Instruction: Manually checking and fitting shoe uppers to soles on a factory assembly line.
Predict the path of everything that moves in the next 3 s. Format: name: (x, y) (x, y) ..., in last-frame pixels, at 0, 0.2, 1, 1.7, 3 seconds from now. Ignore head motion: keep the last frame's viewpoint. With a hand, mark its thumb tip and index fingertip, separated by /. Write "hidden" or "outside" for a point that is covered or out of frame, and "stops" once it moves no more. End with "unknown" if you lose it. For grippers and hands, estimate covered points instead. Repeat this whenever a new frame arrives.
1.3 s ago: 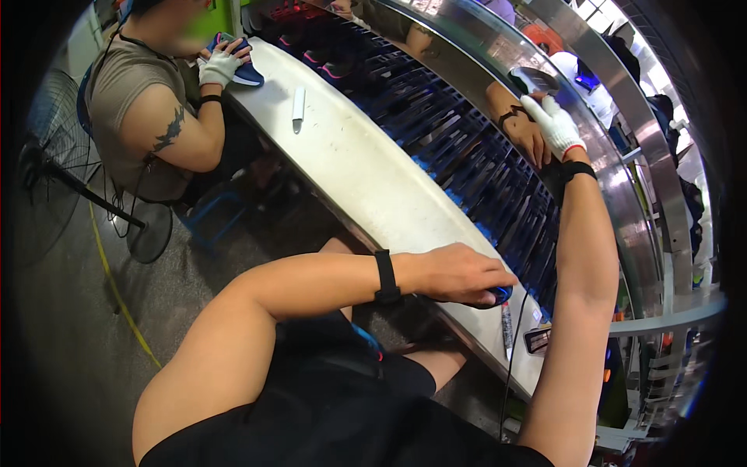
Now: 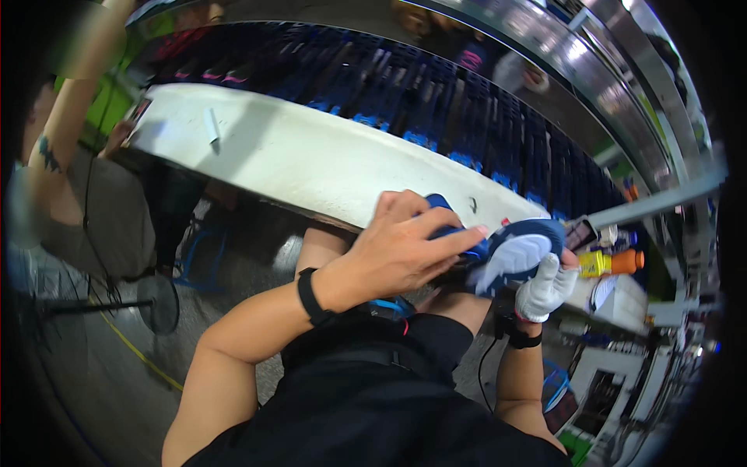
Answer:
navy shoe upper with pink laces: (451, 229) (436, 226) (420, 238) (395, 225) (344, 235)
blue and white shoe sole: (516, 255) (462, 290) (422, 283) (376, 262) (332, 263)
left hand: (445, 258)/(482, 232) (423, 264)/(432, 236) (416, 295)/(387, 274) (386, 287)/(396, 198) (320, 280)/(302, 221)
right hand: (550, 260)/(551, 246) (495, 298)/(490, 279) (422, 298)/(447, 286) (369, 281)/(397, 269) (361, 277)/(379, 262)

